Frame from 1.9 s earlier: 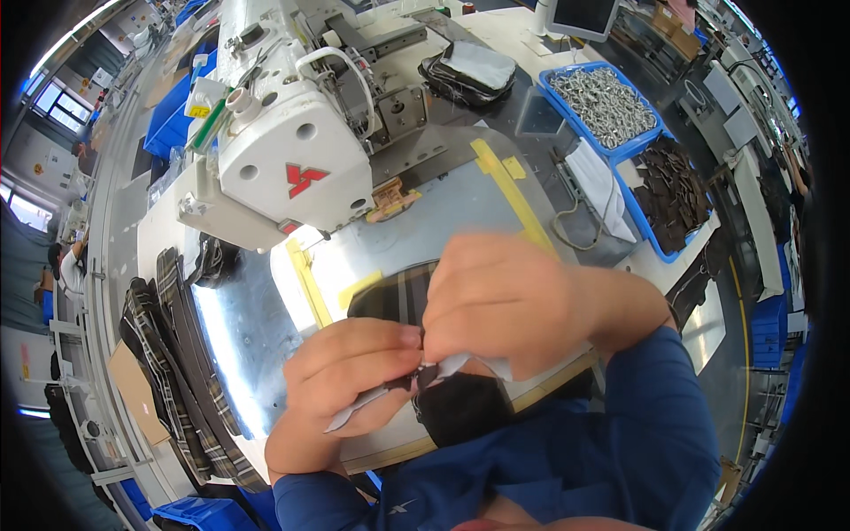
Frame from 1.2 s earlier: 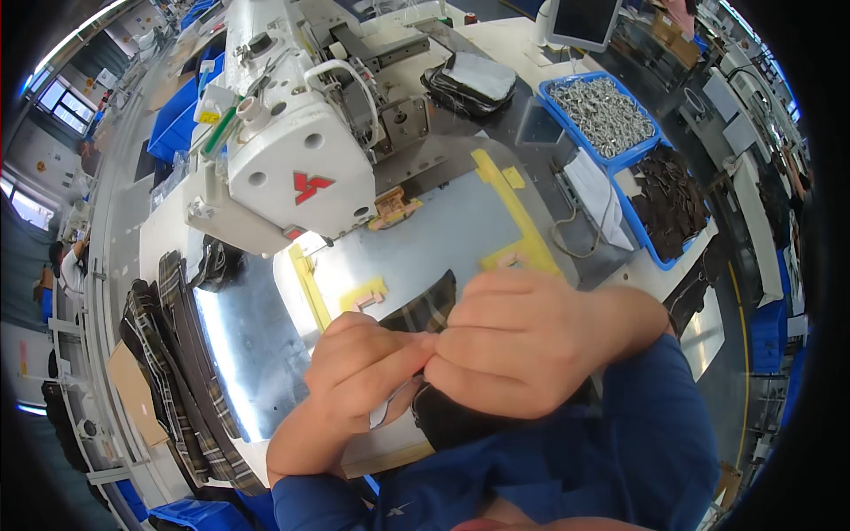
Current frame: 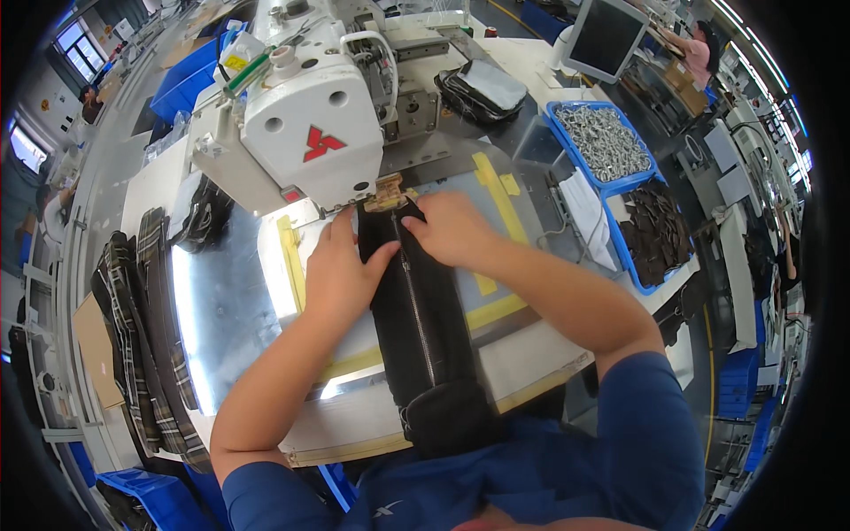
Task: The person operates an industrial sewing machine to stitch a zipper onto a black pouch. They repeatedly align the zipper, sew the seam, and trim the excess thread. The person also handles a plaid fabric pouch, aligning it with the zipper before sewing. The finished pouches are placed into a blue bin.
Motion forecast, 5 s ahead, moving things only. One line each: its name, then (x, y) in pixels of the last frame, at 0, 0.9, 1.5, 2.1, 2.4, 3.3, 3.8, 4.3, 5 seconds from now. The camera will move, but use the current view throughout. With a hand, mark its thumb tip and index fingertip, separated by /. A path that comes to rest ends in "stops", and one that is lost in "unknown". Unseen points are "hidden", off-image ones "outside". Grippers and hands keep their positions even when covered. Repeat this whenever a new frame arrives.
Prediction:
black zippered pouch with plaid lining: (421, 332) (426, 309) (426, 303) (429, 301) (430, 306) (417, 315) (424, 306) stops
small dark brown leather tab: hidden hidden hidden hidden hidden (623, 235) (555, 192) (411, 215) (399, 229)
left hand: (396, 250)/(358, 216) (421, 300)/(396, 231) (421, 299)/(398, 226) (420, 301)/(394, 230) (417, 299)/(397, 226) (404, 298)/(384, 231) (414, 296)/(402, 241) (421, 301)/(414, 255) (421, 300)/(410, 250)
right hand: (403, 220)/(422, 221) (416, 244)/(412, 221) (408, 277)/(406, 233) (408, 281)/(406, 237) (406, 281)/(403, 237) (626, 250)/(629, 232) (559, 192)/(559, 186) (412, 226)/(407, 215) (414, 239)/(404, 227)

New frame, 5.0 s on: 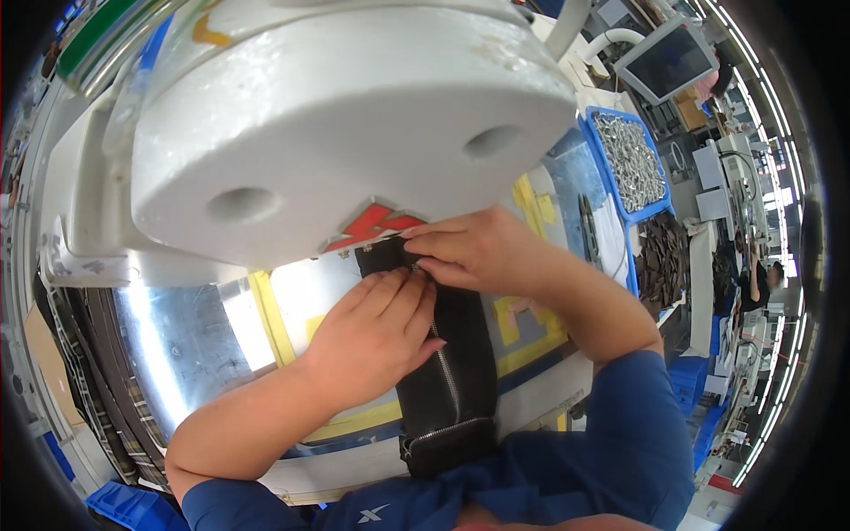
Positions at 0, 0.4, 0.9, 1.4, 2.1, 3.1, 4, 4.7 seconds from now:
black zippered pouch with plaid lining: (444, 358) (444, 357) (440, 363) (420, 368) (415, 370) (420, 351) (435, 347) (443, 353)
small dark brown leather tab: (410, 252) (406, 242) (401, 241) (381, 248) (376, 248) hidden hidden hidden
small silver metal ring: hidden hidden hidden hidden hidden hidden (539, 185) (407, 253)
left hand: (432, 344)/(426, 286) (420, 335)/(404, 261) (421, 338)/(397, 260) (416, 338)/(373, 270) (414, 344)/(368, 267) (399, 332)/(388, 258) (414, 333)/(409, 275) (416, 338)/(406, 268)
right hand: (430, 268)/(417, 249) (429, 269)/(421, 256) (437, 275)/(418, 256) (414, 264)/(398, 252) (405, 270)/(389, 246) (497, 233)/(482, 214) (550, 194)/(541, 177) (429, 264)/(426, 253)

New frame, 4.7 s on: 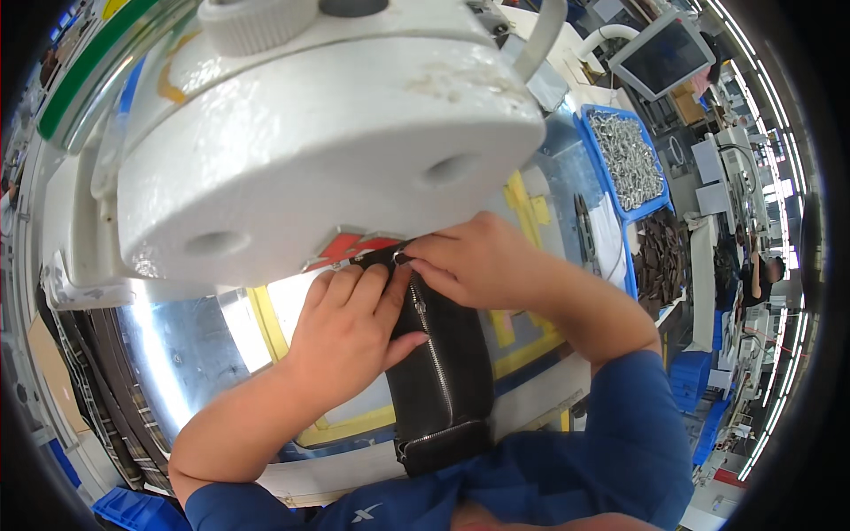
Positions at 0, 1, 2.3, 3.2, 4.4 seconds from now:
black zippered pouch with plaid lining: (438, 356) (439, 359) (405, 368) (408, 368) (413, 371)
small silver metal ring: (401, 258) (408, 255) (370, 252) hidden hidden
left hand: (412, 341)/(401, 273) (419, 341)/(403, 265) (382, 333)/(358, 262) (396, 330)/(364, 251) (403, 344)/(363, 252)
right hand: (423, 268)/(420, 257) (438, 271)/(418, 244) (396, 268)/(393, 259) (387, 315)/(386, 243) (387, 314)/(385, 241)

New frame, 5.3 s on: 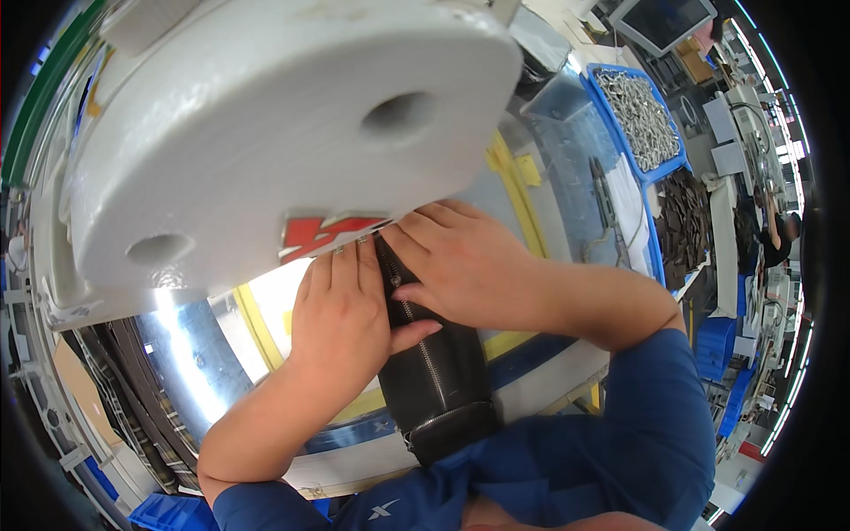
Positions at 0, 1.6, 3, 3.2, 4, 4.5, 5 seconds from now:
black end panel with light gray lining: (542, 42) (469, 377) (409, 358) stops
left hand: (419, 327)/(369, 239) (407, 303)/(390, 255) (363, 320)/(354, 303) (372, 321)/(363, 300) (373, 316)/(366, 303) stops
right hand: (403, 295)/(392, 223) (445, 390)/(462, 348) (416, 305)/(408, 295) (418, 308)/(409, 302) (411, 303)/(405, 294) (402, 311)/(395, 295) (402, 309)/(394, 297)

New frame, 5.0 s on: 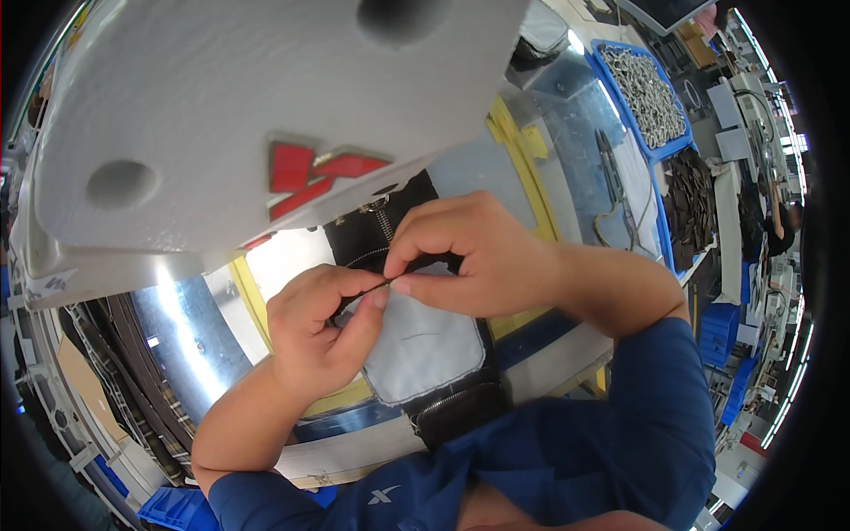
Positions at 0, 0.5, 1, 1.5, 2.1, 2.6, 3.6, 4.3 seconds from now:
black end panel with light gray lining: (421, 335) (425, 339) (423, 339) (397, 266) (373, 254) (359, 254) (375, 248) (382, 234)
left hand: (375, 296)/(375, 283) (371, 288)/(372, 282) (369, 280)/(368, 276) (341, 202)/(328, 194) (321, 212)/(308, 194) (316, 198)/(313, 180) (322, 207)/(304, 189) (333, 207)/(317, 187)
right hand: (407, 285)/(398, 273) (407, 282)/(405, 271) (405, 266)/(403, 258) (387, 183)/(399, 177) (386, 179)/(398, 174) (385, 182)/(391, 179) (391, 176)/(410, 173) (395, 176)/(415, 174)

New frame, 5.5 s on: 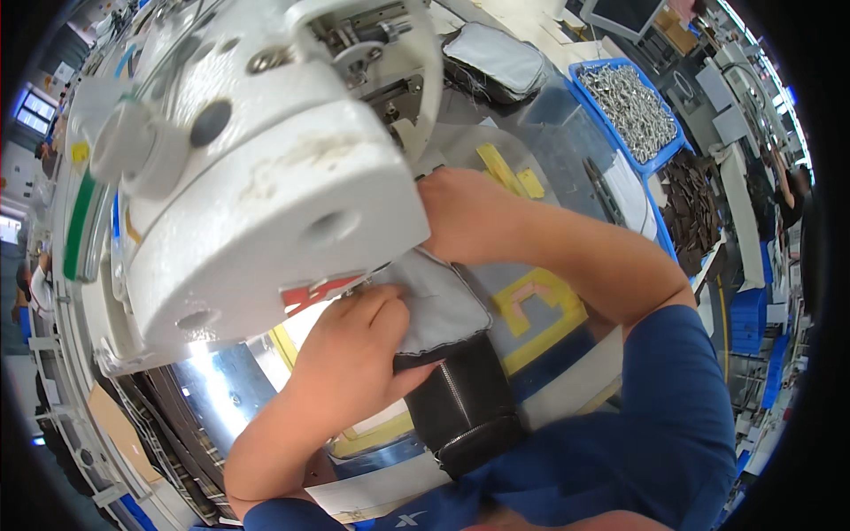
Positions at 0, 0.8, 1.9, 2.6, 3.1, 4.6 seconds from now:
black end panel with light gray lining: (432, 303) (413, 310) (415, 309) (415, 299) (432, 287) hidden
left hand: (428, 365)/(399, 328) (420, 365)/(386, 321) (418, 367)/(392, 313) (476, 426)/(476, 393) (458, 484)/(481, 468) (374, 386)/(363, 371)
right hand: (409, 234)/(427, 225) (404, 233)/(414, 232) (411, 233)/(415, 229) (421, 231)/(430, 226) (472, 348)/(471, 306) unknown

